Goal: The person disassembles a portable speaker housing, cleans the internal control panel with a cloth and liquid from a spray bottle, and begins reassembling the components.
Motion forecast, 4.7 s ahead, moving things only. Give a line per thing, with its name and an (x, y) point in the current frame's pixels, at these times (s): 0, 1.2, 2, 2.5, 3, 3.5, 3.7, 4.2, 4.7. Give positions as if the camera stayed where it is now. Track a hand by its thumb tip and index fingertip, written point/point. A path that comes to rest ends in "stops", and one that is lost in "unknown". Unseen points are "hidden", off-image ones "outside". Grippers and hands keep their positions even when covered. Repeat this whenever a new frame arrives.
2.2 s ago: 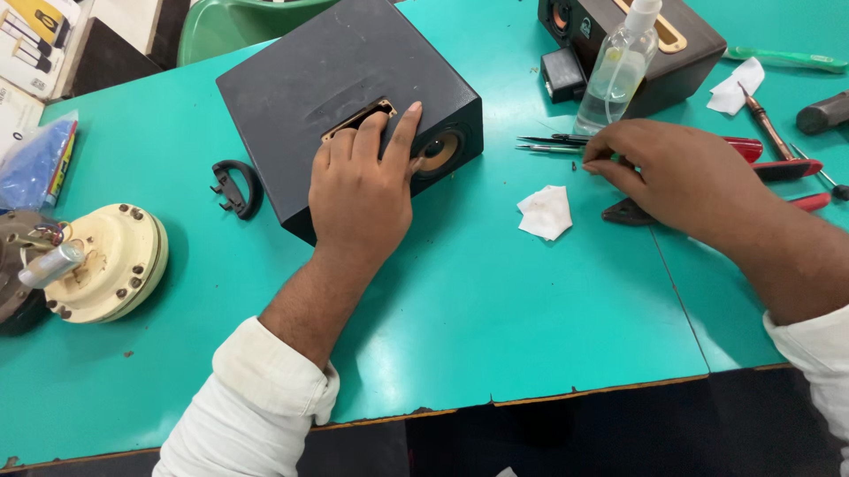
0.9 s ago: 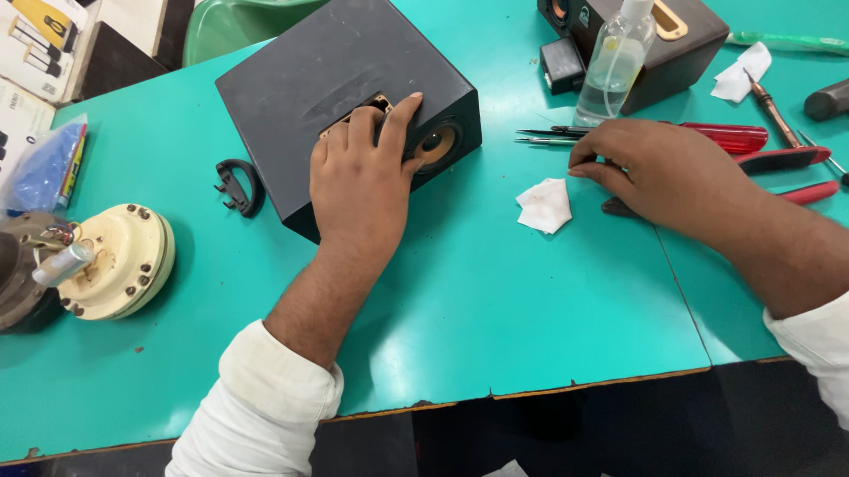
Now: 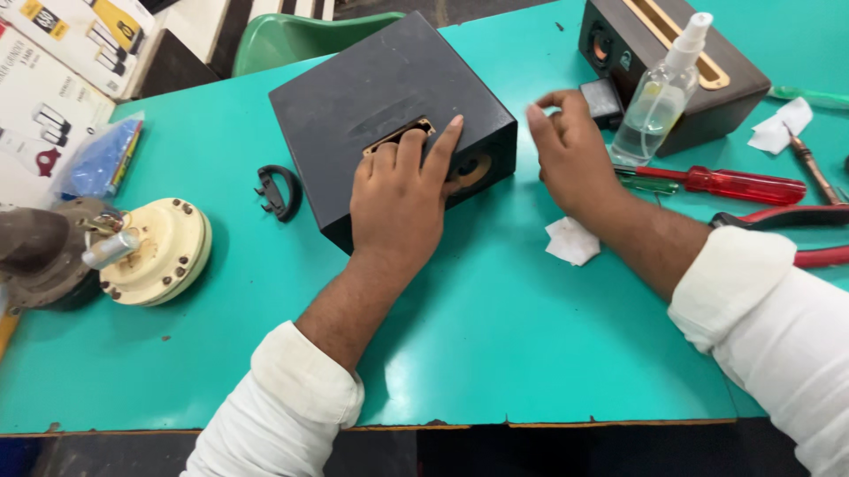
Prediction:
left hand: (452, 181)/(454, 118) (455, 181)/(451, 118) (446, 187)/(447, 123) (449, 185)/(446, 123) (439, 191)/(426, 128) (443, 186)/(433, 125) (453, 185)/(443, 125) (451, 186)/(448, 129) (441, 190)/(458, 131)
right hand: (534, 115)/(539, 112) (489, 151)/(488, 147) (491, 152)/(489, 145) (488, 150)/(484, 138) (557, 135)/(536, 123) (556, 118)/(572, 98) (541, 125)/(544, 119) (492, 168)/(484, 160) (487, 181)/(484, 170)

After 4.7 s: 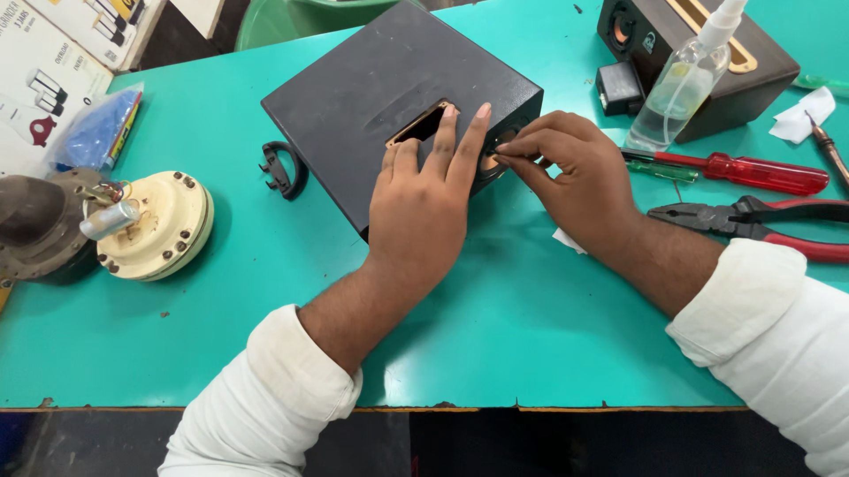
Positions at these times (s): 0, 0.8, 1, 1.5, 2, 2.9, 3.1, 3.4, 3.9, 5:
left hand: (456, 171)/(478, 108) (459, 169)/(487, 108) (469, 168)/(492, 108) (468, 168)/(491, 109) (480, 175)/(488, 109) (482, 176)/(488, 106) (482, 176)/(488, 106) (483, 178)/(489, 108) stops
right hand: (505, 162)/(503, 150) (496, 165)/(500, 156) (493, 170)/(498, 158) (489, 165)/(497, 151) (486, 167)/(499, 148) (490, 170)/(505, 157) (488, 175)/(497, 158) (487, 173)/(501, 159) (492, 174)/(504, 162) (497, 179)/(501, 161)

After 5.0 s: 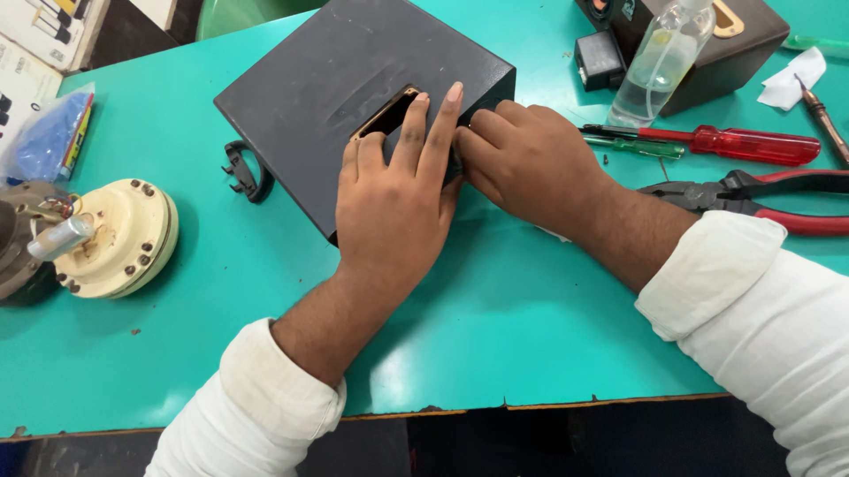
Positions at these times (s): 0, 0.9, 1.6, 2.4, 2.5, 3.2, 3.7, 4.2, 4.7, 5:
black speaker box with orange cones: (366, 103) (369, 99) (369, 101) (372, 101) (372, 102) (368, 102) (374, 96) (380, 102) (382, 105) (388, 113)
small dark screw: (605, 159) (605, 159) (605, 159) (605, 159) (605, 159) (605, 158) (605, 157) (558, 150) (516, 143) (513, 140)
left hand: (452, 174)/(452, 93) (450, 176)/(452, 91) (446, 172)/(454, 90) (451, 170)/(458, 90) (447, 176)/(457, 93) (452, 181)/(455, 91) (431, 174)/(416, 111) (429, 172)/(435, 118) (432, 205)/(444, 114) (421, 194)/(443, 119)
right hand: (468, 169)/(471, 150) (465, 162)/(466, 143) (463, 168)/(470, 150) (463, 169)/(475, 152) (461, 168)/(479, 148) (493, 105)/(498, 104) (654, 175)/(614, 138) (610, 152)/(620, 153) (531, 153)/(525, 141) (521, 147)/(522, 131)

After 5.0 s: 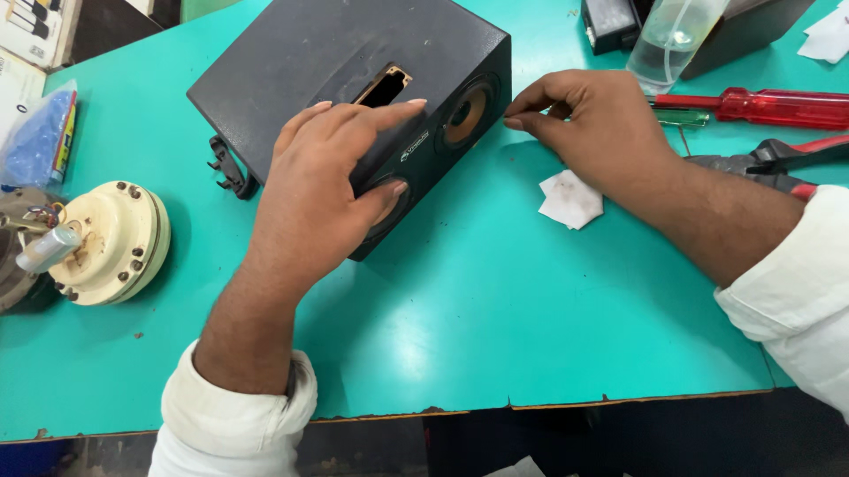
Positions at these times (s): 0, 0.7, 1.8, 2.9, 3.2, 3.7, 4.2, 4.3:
black speaker box with orange cones: (356, 101) (376, 111) (381, 115) (371, 118) stops
small dark screw: (505, 119) hidden hidden (531, 127) (532, 121) (529, 114) stops
left hand: (402, 187)/(416, 104) (387, 189)/(348, 122) (338, 202)/(286, 198) (321, 186)/(183, 186) (330, 189)/(183, 191) (332, 184)/(183, 188) (336, 187)/(188, 191) (336, 189)/(192, 191)
right hand: (515, 126)/(516, 109) (532, 107)/(531, 102) (550, 88)/(547, 93) (557, 130)/(547, 121) (559, 129)/(550, 113) (553, 133)/(556, 111) (549, 142)/(551, 122) (545, 141)/(553, 118)

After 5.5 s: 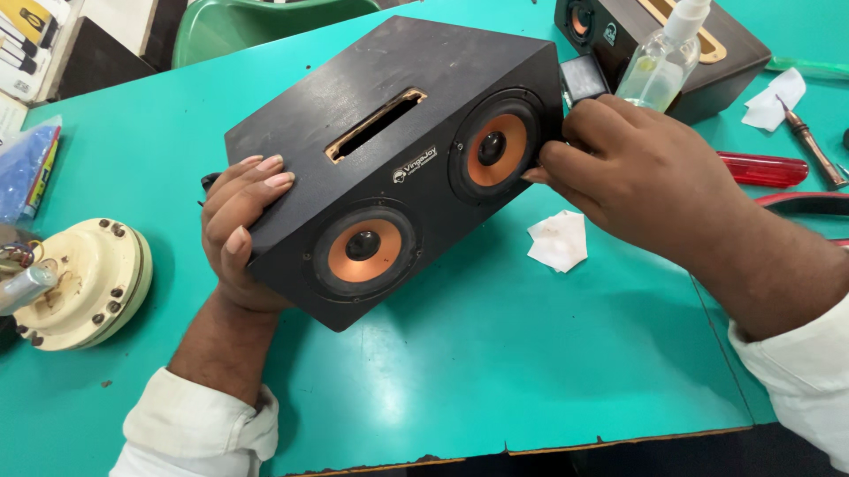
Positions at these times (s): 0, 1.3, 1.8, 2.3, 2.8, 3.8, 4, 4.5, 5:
left hand: (356, 229)/(245, 226) (353, 227)/(241, 224) (355, 227)/(246, 222) (347, 238)/(253, 226) (354, 237)/(257, 220) (361, 234)/(254, 221) (365, 238)/(255, 222) (367, 242)/(261, 226) (364, 241)/(265, 231)
right hand: (534, 185)/(561, 167) (539, 179)/(562, 165) (537, 178)/(562, 160) (531, 178)/(556, 176) (539, 187)/(554, 180) (539, 189)/(548, 176) (537, 189)/(545, 174) (531, 175)/(550, 175) (525, 171)/(559, 176)

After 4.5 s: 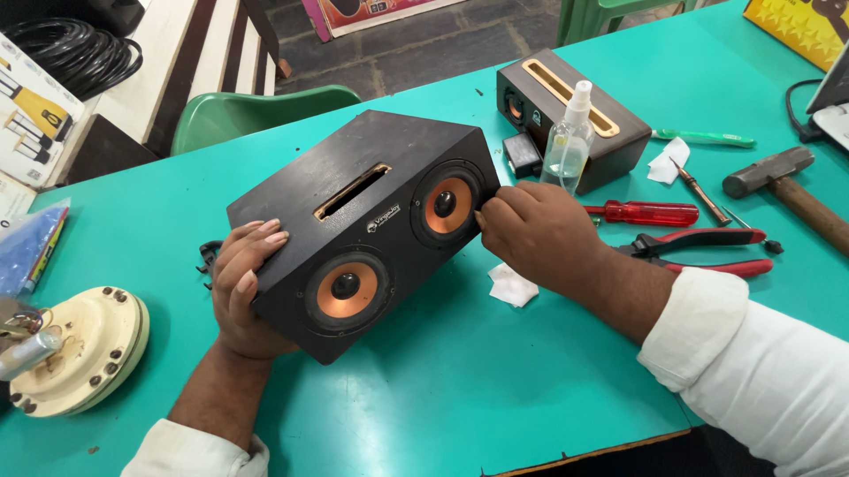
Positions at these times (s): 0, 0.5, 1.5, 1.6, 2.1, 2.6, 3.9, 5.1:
black speaker box with orange cones: (365, 225) (366, 227) (364, 225) (363, 227) (368, 224) (367, 218) (355, 215) (354, 207)
black metal tweezers: hidden hidden hidden hidden (527, 212) (527, 212) (496, 214) (505, 173)
left hand: (342, 285)/(254, 270) (340, 284)/(257, 275) (335, 280)/(248, 270) (336, 281)/(245, 270) (330, 279)/(244, 273) (322, 277)/(253, 269) (323, 272)/(256, 265) (339, 293)/(306, 265)
right hand: (480, 225)/(494, 224) (474, 221)/(500, 225) (475, 219)/(507, 230) (488, 213)/(507, 216) (531, 183)/(535, 178) (682, 104)/(674, 112) (529, 225)/(516, 210) (517, 194)/(520, 173)

